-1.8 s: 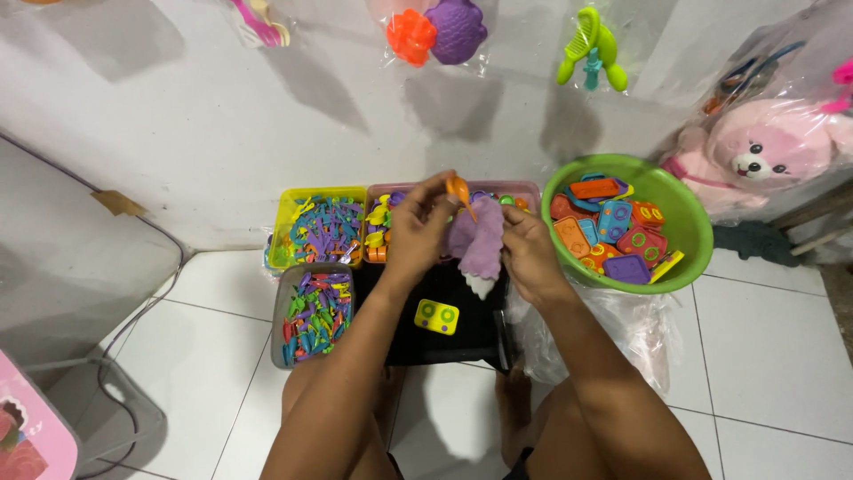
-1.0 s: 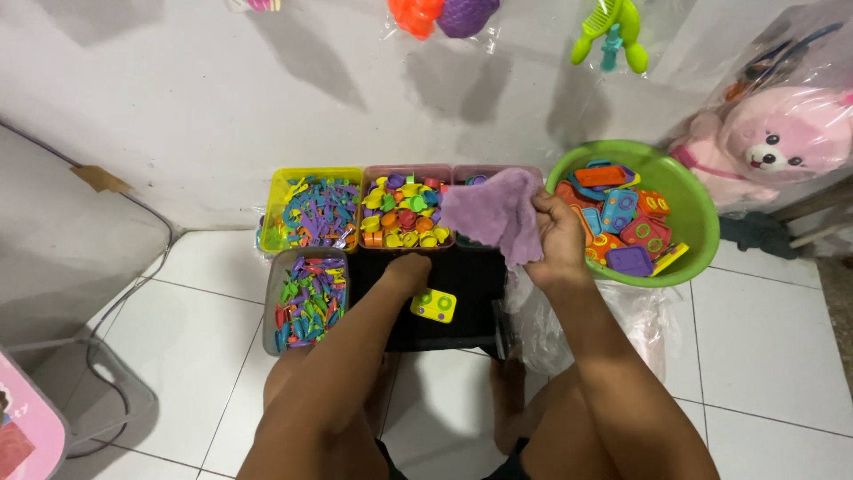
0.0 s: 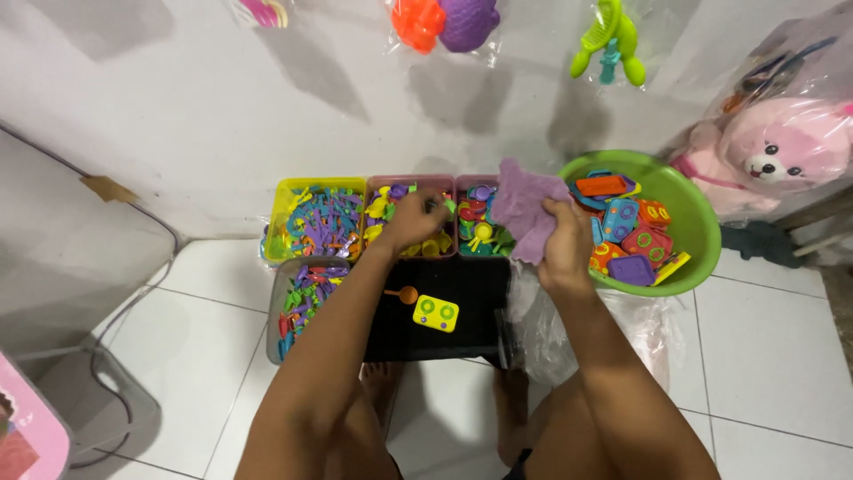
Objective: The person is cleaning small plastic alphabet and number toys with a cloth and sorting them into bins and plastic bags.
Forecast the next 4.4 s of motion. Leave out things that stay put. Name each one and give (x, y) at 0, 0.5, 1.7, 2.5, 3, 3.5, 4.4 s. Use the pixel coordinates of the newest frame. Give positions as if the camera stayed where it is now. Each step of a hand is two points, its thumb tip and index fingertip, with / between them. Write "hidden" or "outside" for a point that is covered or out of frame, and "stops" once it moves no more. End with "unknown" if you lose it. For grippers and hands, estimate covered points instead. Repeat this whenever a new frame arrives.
purple cleaning cloth: (528, 209) (470, 211) (466, 208) (483, 206) (473, 219) (495, 216) (507, 217)
small green toy pot: (449, 207) (452, 188) (447, 215) (475, 182) (476, 200) (488, 199) (496, 204)
left hand: (443, 214)/(442, 210) (462, 198)/(440, 177) (451, 196)/(446, 219) (476, 193)/(470, 193) (473, 201)/(472, 217) (490, 210)/(482, 186) (486, 218)/(493, 215)
right hand: (545, 201)/(545, 198) (480, 220)/(461, 205) (472, 231)/(467, 231) (499, 213)/(488, 226) (489, 219)/(485, 195) (492, 203)/(501, 187) (525, 182)/(510, 181)

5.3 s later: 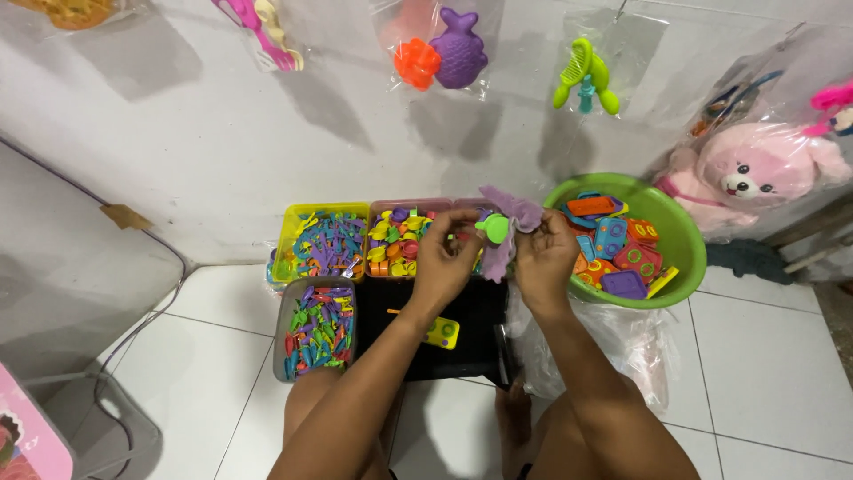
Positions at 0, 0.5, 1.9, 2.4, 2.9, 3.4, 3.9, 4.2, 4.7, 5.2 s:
purple cleaning cloth: (509, 224) (507, 210) (472, 258) (507, 234) (513, 246) (486, 256) (484, 258) (479, 255) (488, 197) (459, 204)
small green toy pot: (496, 228) (483, 230) (464, 237) (459, 298) (444, 307) stops
blue toy cutlery set: hidden hidden hidden hidden hidden hidden (320, 227) (328, 225) (443, 229) (439, 222)
left hand: (481, 235)/(473, 213) (482, 240)/(485, 218) (458, 228)/(455, 226) (453, 303)/(453, 295) (435, 269)/(425, 266) (342, 251)/(332, 256) (317, 235)/(320, 237) (323, 218)/(324, 222) (440, 219)/(440, 215) (453, 227)/(459, 207)
right hand: (512, 227)/(520, 213) (496, 227)/(506, 217) (485, 238)/(477, 243) (558, 215)/(536, 212) (548, 218)/(532, 214) (513, 232)/(510, 238) (502, 233)/(502, 240) (493, 225)/(490, 228) (486, 231)/(474, 231) (467, 236)/(461, 231)

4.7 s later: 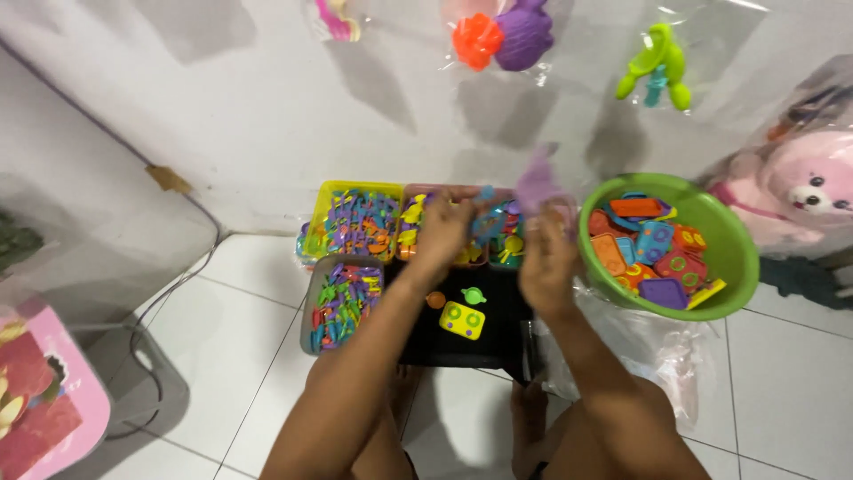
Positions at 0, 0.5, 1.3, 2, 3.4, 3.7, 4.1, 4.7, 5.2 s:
purple cleaning cloth: (540, 184) (508, 189) (505, 198) (519, 203) (518, 236) (556, 218) (512, 203) (512, 212) (512, 262)
blue toy cutlery set: (485, 213) (482, 206) (476, 195) (491, 199) (497, 192) (489, 199) (485, 190) (489, 189) (502, 205)
left hand: (484, 203)/(484, 198) (497, 213)/(504, 192) (489, 207)/(486, 185) (494, 213)/(498, 186) (496, 211)/(498, 181) (483, 200)/(487, 178) (480, 202)/(484, 182) (481, 205)/(488, 184) (494, 207)/(501, 194)
right hand: (533, 220)/(520, 219) (512, 224)/(506, 217) (515, 227)/(498, 231) (519, 216)/(519, 244) (539, 209)/(523, 218) (588, 202)/(569, 195) (497, 238)/(491, 247) (496, 245)/(495, 258) (527, 225)/(522, 226)

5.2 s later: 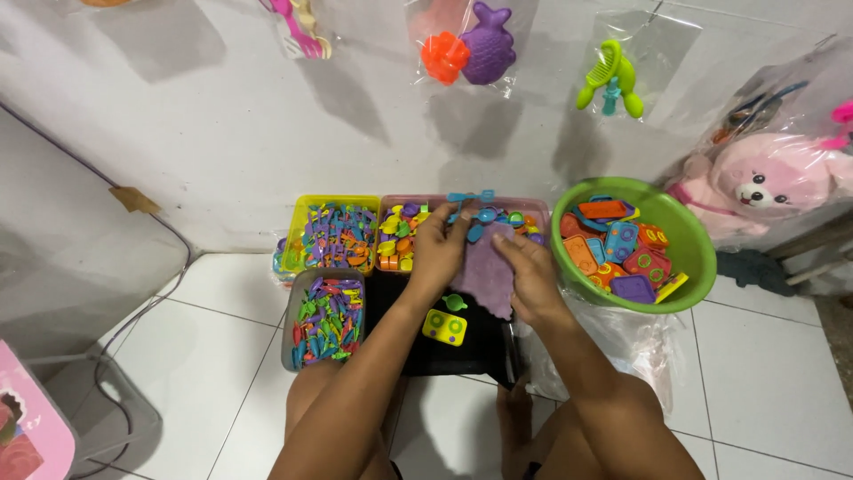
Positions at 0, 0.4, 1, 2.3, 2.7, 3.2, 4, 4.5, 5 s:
purple cleaning cloth: (486, 269) (491, 269) (488, 265) (469, 209) (466, 204) (457, 218) (454, 223) (454, 243) (468, 261)
blue toy cutlery set: (473, 215) (482, 213) (492, 221) (458, 244) (459, 240) hidden hidden (419, 201) (428, 219)
left hand: (465, 217)/(471, 205) (474, 229)/(463, 199) (484, 235)/(474, 211) (438, 205)/(476, 207) (438, 204)/(475, 204) (435, 193)/(459, 193) (440, 206)/(451, 211) (432, 202)/(440, 193) (418, 201)/(424, 187)
right hand: (498, 233)/(493, 234) (499, 232)/(507, 229) (485, 239)/(500, 226) (477, 259)/(461, 235) (475, 254)/(458, 228) (467, 262)/(448, 241) (471, 264)/(460, 265) (473, 266)/(458, 279) (494, 261)/(482, 262)

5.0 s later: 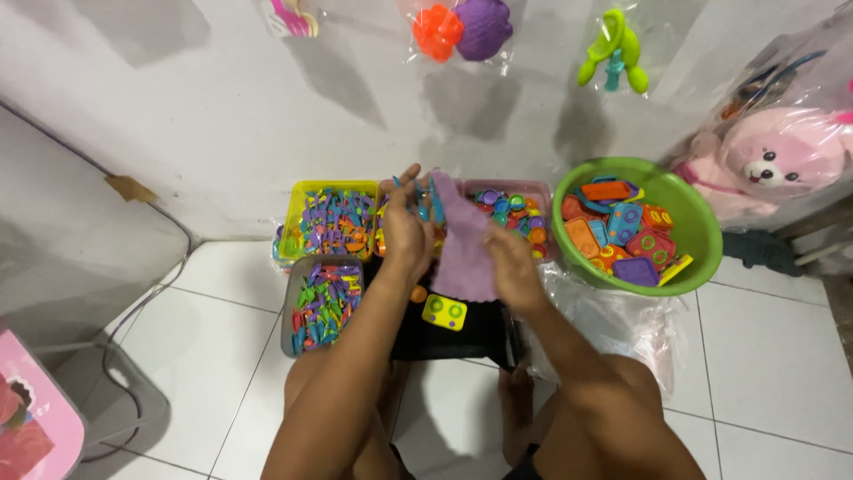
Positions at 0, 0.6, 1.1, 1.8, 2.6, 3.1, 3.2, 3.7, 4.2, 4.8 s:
purple cleaning cloth: (465, 243) (523, 232) (512, 232) (523, 239) (496, 240) (455, 200) (441, 213) (473, 202) (467, 211) (454, 207)
blue toy cutlery set: (424, 200) (469, 287) (456, 284) stops
green toy knife set: hidden hidden hidden hidden (302, 274) (404, 221) hidden hidden hidden (447, 226)
left hand: (412, 182)/(419, 167) (473, 304)/(469, 270) (495, 237)/(494, 218) (349, 254)/(341, 253) (307, 280)/(305, 280) (393, 220)/(397, 209) (430, 218)/(432, 204) (455, 218)/(455, 196) (433, 222)/(455, 209) (428, 225)/(442, 208)
right hand: (492, 242)/(479, 244) (562, 212)/(558, 198) (548, 213)/(542, 207) (549, 227)/(541, 208) (521, 221)/(513, 213) (465, 232)/(458, 242) (453, 236)/(444, 254) (465, 233)/(462, 266) (465, 234)/(461, 259) (453, 240)/(444, 239)

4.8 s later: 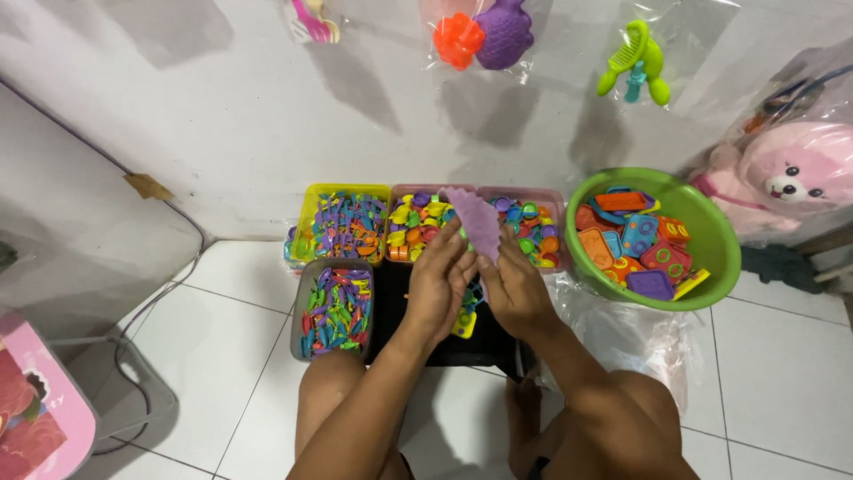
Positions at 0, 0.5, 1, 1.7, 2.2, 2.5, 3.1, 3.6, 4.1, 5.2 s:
purple cleaning cloth: (477, 223) (489, 236) (491, 238) (480, 239) (517, 254) (556, 246) (550, 245) (532, 252) (533, 252) (518, 261)
green toy knife set: (467, 240) (475, 242) (472, 239) (457, 245) (448, 249) (441, 267) (430, 296) stops
left hand: (448, 239)/(461, 221) (484, 259)/(469, 218) (481, 258)/(461, 213) (486, 261)/(476, 224) (450, 264)/(443, 235) (451, 302)/(449, 280) (343, 286)/(355, 272) (348, 330)/(342, 327) (323, 307)/(321, 305) (336, 305)/(332, 297)
right hand: (475, 257)/(465, 255) (492, 258)/(489, 283) (499, 257)/(499, 289) (486, 260)/(476, 257) (546, 233)/(535, 234) (596, 225)/(572, 216) (598, 223)/(577, 211) (574, 225)/(551, 217) (571, 225)/(548, 217) (554, 233)/(536, 227)

